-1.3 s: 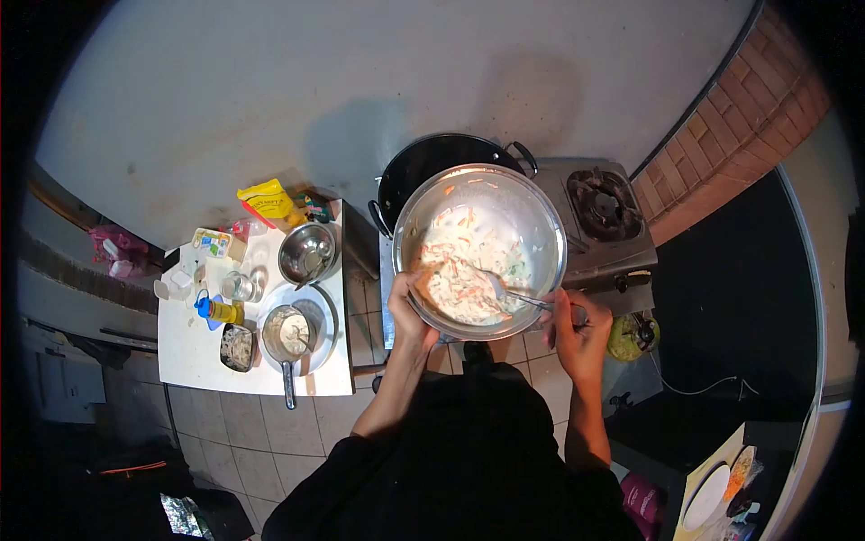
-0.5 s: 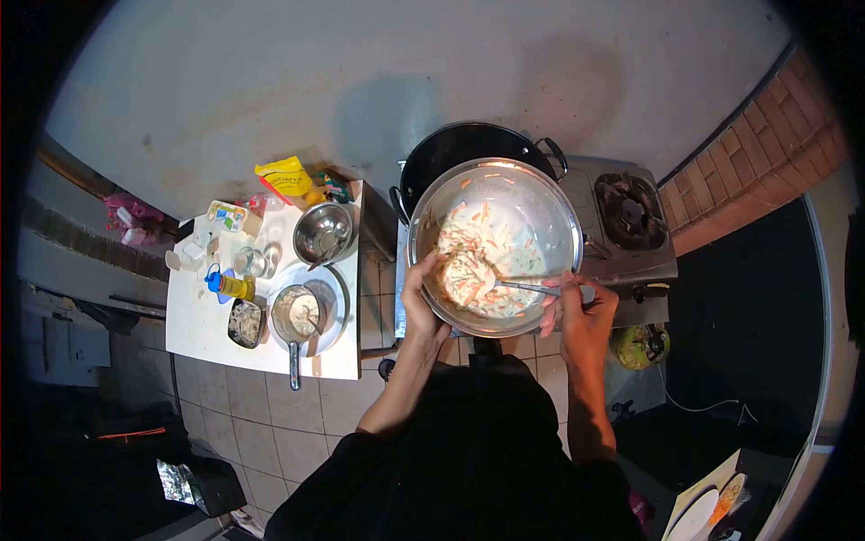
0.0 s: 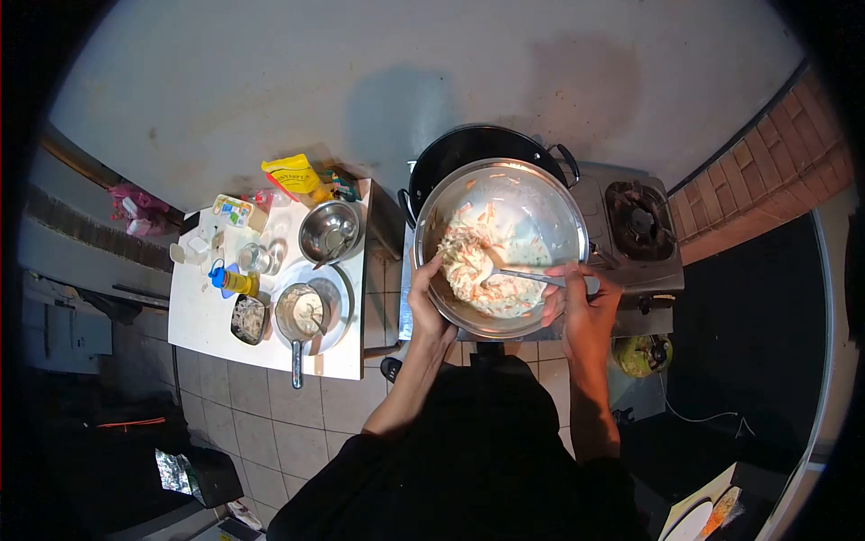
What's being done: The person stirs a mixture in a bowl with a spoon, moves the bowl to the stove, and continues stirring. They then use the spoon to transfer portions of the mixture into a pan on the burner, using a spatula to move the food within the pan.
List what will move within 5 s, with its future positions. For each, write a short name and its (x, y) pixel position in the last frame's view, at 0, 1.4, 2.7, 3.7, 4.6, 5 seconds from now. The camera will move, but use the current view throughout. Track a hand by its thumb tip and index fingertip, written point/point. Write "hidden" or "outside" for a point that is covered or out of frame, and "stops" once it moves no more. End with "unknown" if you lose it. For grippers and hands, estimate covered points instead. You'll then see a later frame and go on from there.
large steel mixing bowl: (500, 248) hidden (462, 223) (456, 219) (454, 222) (454, 227)
long metal spoon: (530, 276) (541, 222) (551, 203) (537, 216) (522, 237) (508, 238)
right hand: (571, 262)/(553, 271) (585, 203)/(562, 215) (607, 181)/(583, 195) (583, 198)/(561, 211) (557, 220)/(541, 233) (548, 218)/(532, 232)

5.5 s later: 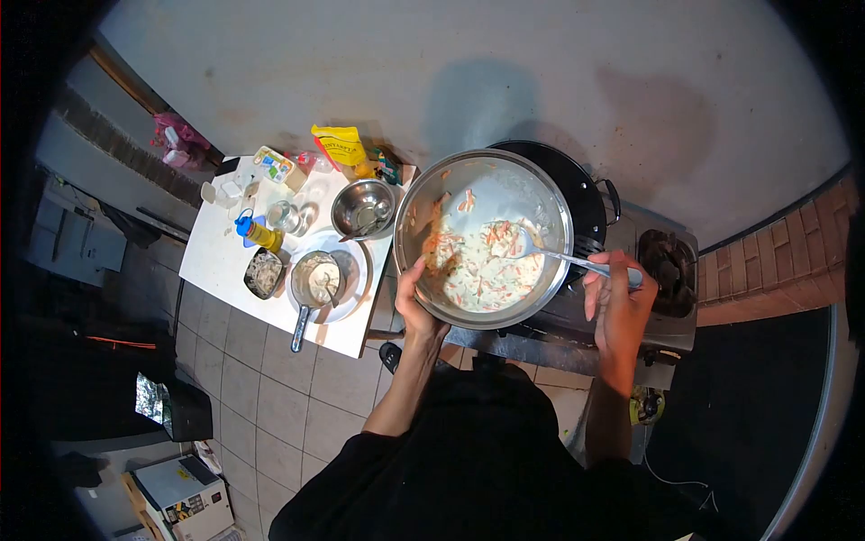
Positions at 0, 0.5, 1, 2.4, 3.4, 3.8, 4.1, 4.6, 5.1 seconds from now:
large steel mixing bowl: (484, 238) (470, 233) hidden (467, 227) (473, 190) (471, 188) (461, 193) (464, 194) (484, 189)
long metal spoon: (565, 258) (557, 248) (543, 259) (563, 240) (628, 181) (592, 201) (592, 195) (594, 195) (646, 180)
vegetable batter fritter: hidden hidden hidden hidden (582, 165) (564, 210) stops
right hand: (618, 249)/(595, 257) (606, 238)/(585, 249) (582, 258)/(572, 262) (622, 214)/(596, 233) (678, 173)/(660, 181) (607, 183)/(603, 194) (604, 182)/(604, 185) (606, 184)/(605, 187) (696, 183)/(675, 186)

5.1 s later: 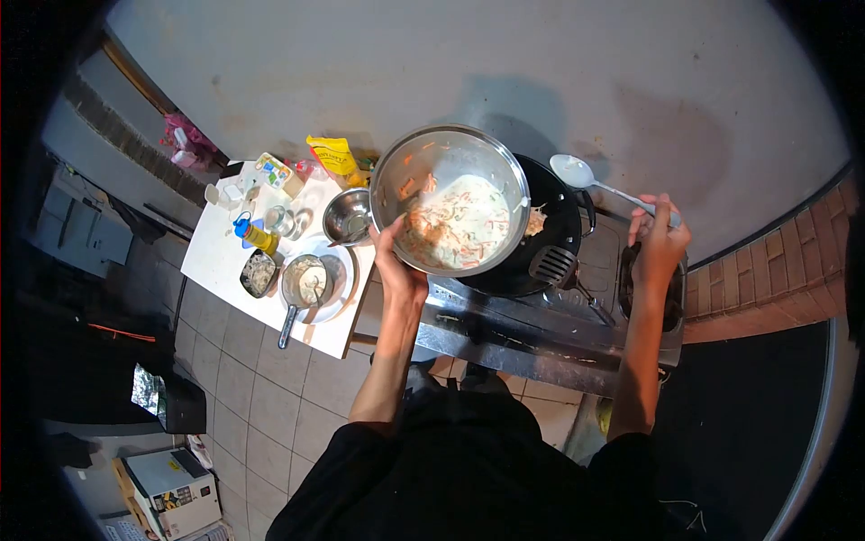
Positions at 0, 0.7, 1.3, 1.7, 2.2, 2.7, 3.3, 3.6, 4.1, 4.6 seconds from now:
large steel mixing bowl: (450, 200) (476, 210) (480, 216) (483, 217) (487, 212) (485, 205) (456, 187) (441, 189) (424, 198) (427, 204)
long metal spoon: (611, 189) (554, 230) (527, 239) (538, 235) (555, 221) (564, 204) (601, 201) (569, 212) (555, 199) (569, 191)
left hand: (396, 221)/(397, 204) (416, 226)/(431, 208) (428, 235)/(422, 216) (426, 234)/(432, 216) (428, 229)/(444, 216) (425, 222)/(441, 211) (406, 208)/(405, 191) (390, 210)/(394, 194) (367, 221)/(388, 207) (371, 230)/(391, 214)
right hand: (664, 191)/(644, 194) (578, 220)/(573, 227) (565, 221)/(549, 236) (583, 217)/(564, 231) (595, 204)/(577, 217) (611, 191)/(592, 202) (640, 195)/(626, 202) (589, 198)/(582, 209) (570, 192)/(568, 195) (589, 187)/(584, 191)

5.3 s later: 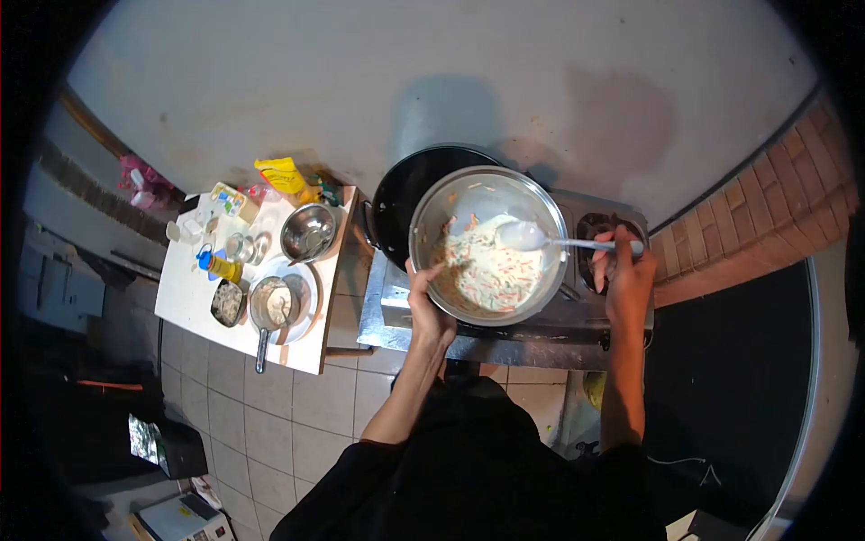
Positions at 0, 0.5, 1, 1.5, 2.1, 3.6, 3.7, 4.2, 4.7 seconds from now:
large steel mixing bowl: (488, 245) (581, 312) (640, 266) (630, 246) stops
long metal spoon: (568, 242) (602, 340) (654, 290) (648, 266) stops
slotted metal spatula: (568, 292) (568, 292) (568, 292) (568, 292) (568, 292) (531, 263) (529, 262) (523, 243) (516, 230)
left hand: (429, 263)/(447, 249) (530, 301)/(541, 291) (605, 244)/(601, 237) (605, 229)/(594, 240) (595, 246)/(587, 241) (363, 199)/(352, 196) (363, 197)/(349, 193) (359, 196)/(356, 194) (359, 197)/(356, 188)
right hand: (622, 226)/(602, 237) (629, 342)/(619, 337) (666, 289)/(661, 294) (654, 260)/(646, 259) (643, 300)/(638, 303) (562, 297)/(568, 293) (560, 296)/(567, 293) (555, 283)/(562, 286) (546, 272)/(545, 257)

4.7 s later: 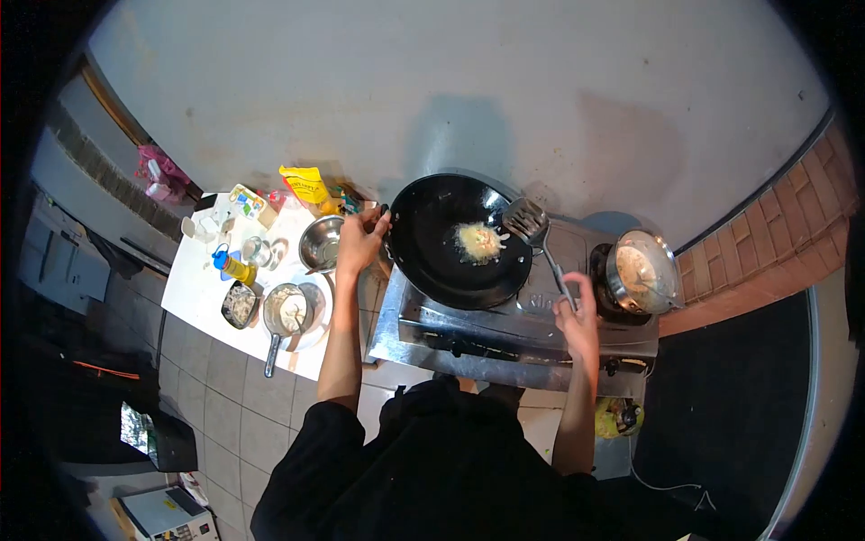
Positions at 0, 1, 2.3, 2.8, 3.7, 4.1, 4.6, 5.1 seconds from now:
slotted metal spatula: (546, 253) (525, 249) (515, 234) (513, 225) (507, 221) (506, 214) (506, 213) (513, 215)
right hand: (562, 296)/(562, 282) (531, 249)/(535, 254) (522, 229)/(530, 218) (516, 215)/(524, 208) (513, 212)/(514, 201) (514, 204)/(515, 195) (513, 202)/(514, 197) (518, 199)/(521, 197)

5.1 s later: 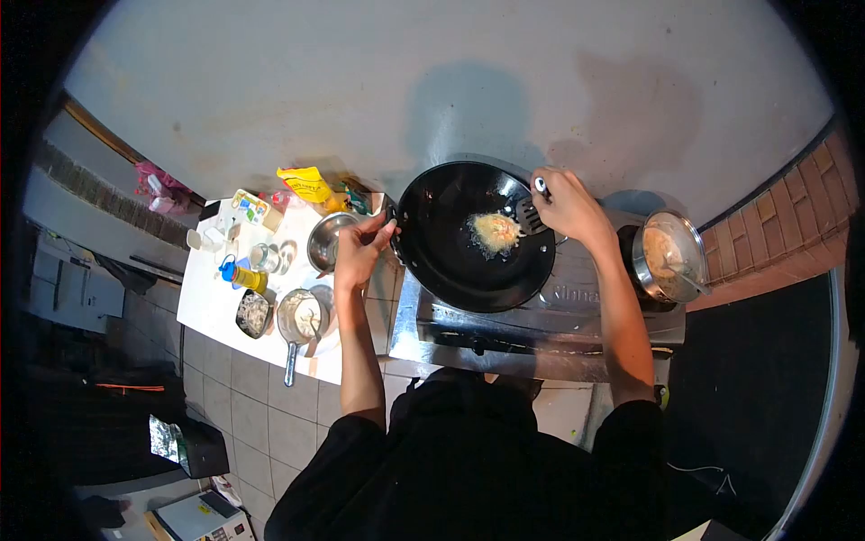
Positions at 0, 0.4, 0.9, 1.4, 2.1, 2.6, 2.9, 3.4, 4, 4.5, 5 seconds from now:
slotted metal spatula: (532, 208) (528, 211) (521, 202) (520, 198) (512, 190) (500, 185) (496, 183) (494, 186) (504, 181) (519, 191) (531, 201)
right hand: (537, 189)/(539, 186) (534, 186)/(539, 183) (522, 181)/(523, 170) (521, 171)/(524, 167) (512, 164)/(513, 159) (496, 159)/(496, 155) (495, 152)/(493, 150) (492, 160)/(489, 159) (496, 153)/(495, 148) (511, 152)/(513, 149) (537, 173)/(541, 171)

